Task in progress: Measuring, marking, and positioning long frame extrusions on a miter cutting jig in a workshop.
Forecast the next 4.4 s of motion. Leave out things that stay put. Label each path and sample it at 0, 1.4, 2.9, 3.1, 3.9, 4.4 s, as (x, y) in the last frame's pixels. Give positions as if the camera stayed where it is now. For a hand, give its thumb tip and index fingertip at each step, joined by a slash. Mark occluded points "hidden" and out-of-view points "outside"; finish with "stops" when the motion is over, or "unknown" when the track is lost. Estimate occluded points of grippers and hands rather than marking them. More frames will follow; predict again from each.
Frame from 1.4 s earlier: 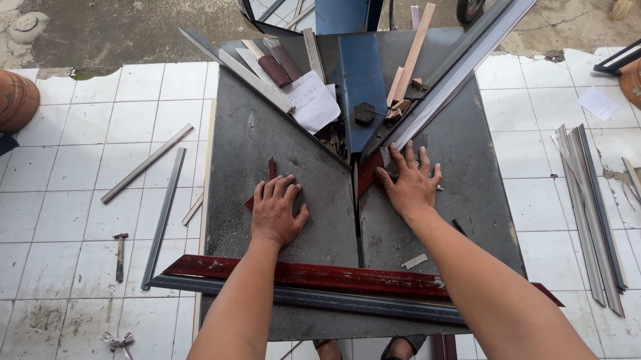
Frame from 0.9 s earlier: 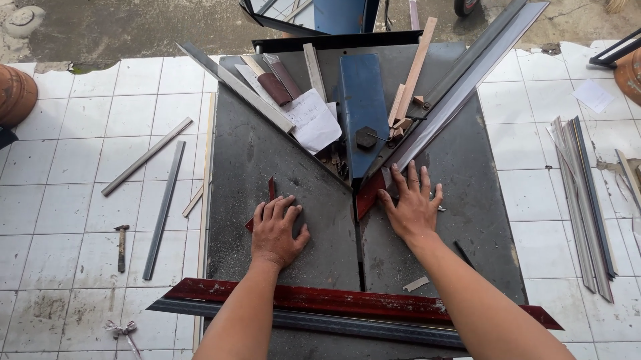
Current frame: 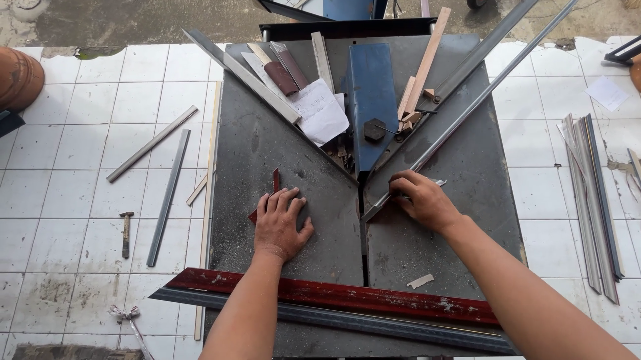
plastic-wrapped maroon frame molding: (471, 107) (460, 132) (346, 331) (347, 336) (551, 304) outside
glossy red frame molding: (356, 297) (356, 297) (356, 297) (344, 303) (492, 255) outside
dark blue-gray frame molding: (340, 320) (340, 320) (340, 320) (330, 325) (464, 258) hidden
left hand: (308, 220)/(303, 203) (327, 223)/(325, 223) (334, 355)/outside (337, 349)/(343, 348) (539, 266)/(510, 259) outside
right hand: (395, 199)/(388, 188) (374, 210)/(369, 200) (360, 345)/(336, 291) (353, 337)/(349, 312) outside/(603, 313) outside

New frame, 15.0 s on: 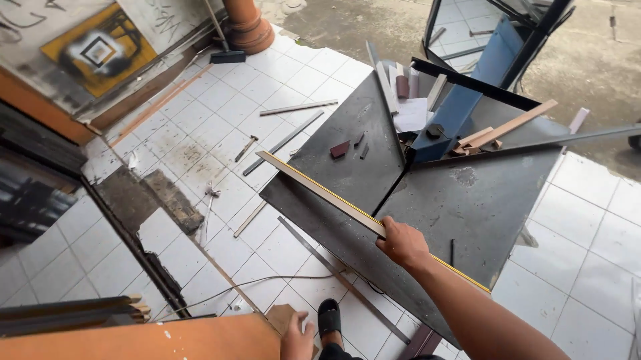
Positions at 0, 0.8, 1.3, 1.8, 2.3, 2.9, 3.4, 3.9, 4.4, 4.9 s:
pair of gold-edged beige frame moldings: (366, 220) (373, 208) (371, 202) (371, 209) (366, 212) (345, 232) stops
wedge-shaped maroon offcut: (340, 150) (340, 150) (340, 150) (340, 150) (340, 150) (337, 152) (323, 135) (347, 136) (340, 117) (356, 124)
thin red offcut: (359, 141) (359, 141) (359, 141) (359, 141) (359, 141) (355, 142) (350, 168) (361, 161) (356, 136) (370, 151)
left hand: (308, 302)/(305, 292) (347, 196)/(345, 186) (348, 193)/(348, 183) (333, 189)/(333, 177) (324, 179)/(331, 172) (335, 157)/(333, 136) (328, 130)/(329, 130) (345, 127)/(354, 122) (335, 103)/(341, 102) (356, 110)/(363, 113)
right hand: (381, 240)/(387, 232) (407, 221)/(409, 216) (404, 220)/(408, 214) (386, 206)/(391, 202) (383, 203)/(383, 197) (345, 145)/(347, 130) (347, 148)/(343, 141) (358, 134)/(356, 126) (345, 108)/(343, 100) (364, 118)/(365, 112)

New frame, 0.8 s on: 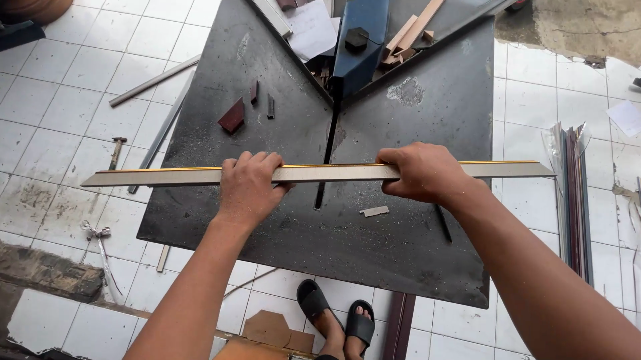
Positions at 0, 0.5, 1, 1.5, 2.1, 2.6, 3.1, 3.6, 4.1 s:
pair of gold-edged beige frame moldings: (320, 173) (315, 166) (319, 175) (313, 179) (299, 215) stops
wedge-shaped maroon offcut: (232, 117) (232, 117) (232, 117) (232, 117) (241, 119) (207, 101) (244, 88) (220, 63) (250, 64)
thin red offcut: (254, 92) (254, 92) (254, 92) (254, 92) (259, 95) (269, 133) (279, 117) (257, 83) (287, 98)
left hand: (288, 184)/(279, 169) (287, 177)/(280, 163) (263, 181)/(255, 164) (241, 169)/(247, 155) (242, 129)/(224, 96) (209, 90)/(211, 89) (236, 75)/(246, 64) (200, 40)/(211, 38) (240, 40)/(253, 42)
right hand: (390, 185)/(389, 176) (382, 183)/(383, 172) (354, 177)/(356, 167) (342, 171)/(337, 161) (249, 105)/(241, 79) (253, 109)/(243, 99) (261, 80)/(252, 68) (221, 44)/(211, 30) (259, 49)/(256, 38)

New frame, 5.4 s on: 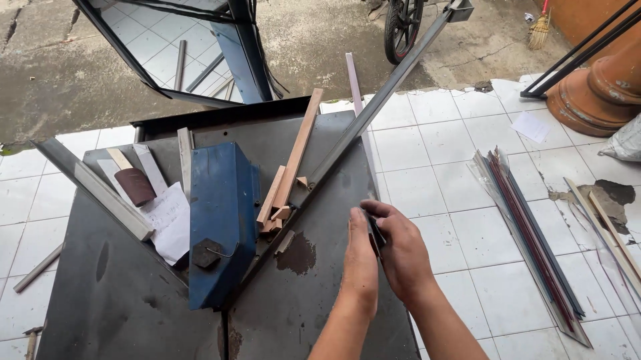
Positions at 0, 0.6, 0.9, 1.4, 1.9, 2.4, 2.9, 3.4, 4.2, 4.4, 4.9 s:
wedge-shaped maroon offcut: (373, 233) (410, 225) (383, 225) hidden hidden hidden hidden hidden hidden hidden hidden
left hand: (349, 202)/(361, 206) (397, 215)/(384, 193) (401, 215)/(388, 195) (404, 217)/(390, 198) (408, 219)/(391, 199) (396, 234)/(389, 221) outside outside outside outside outside
right hand: (384, 220)/(366, 204) (403, 211)/(400, 211) (377, 214)/(372, 216) (368, 218)/(366, 224) (368, 214)/(370, 216) (382, 205)/(385, 201) outside outside outside outside outside

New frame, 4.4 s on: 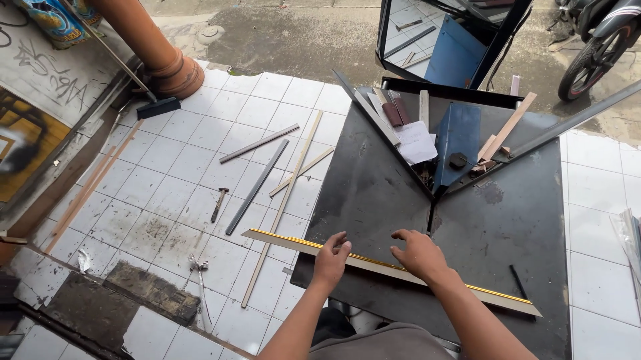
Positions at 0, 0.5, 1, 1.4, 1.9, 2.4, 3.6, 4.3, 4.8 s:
pair of long maroon frame moldings: (576, 247) (576, 247) (576, 247) (576, 247) (576, 247) (576, 247) (492, 350) outside outside
left hand: (347, 242)/(343, 234) (353, 236)/(356, 228) (347, 224)/(356, 223) (385, 234)/(392, 235) outside outside (494, 345)/(483, 330) (532, 353)/(509, 334) outside
right hand: (394, 248)/(394, 237) (405, 243)/(406, 235) (401, 241)/(407, 238) (462, 298)/(468, 295) outside outside outside outside outside

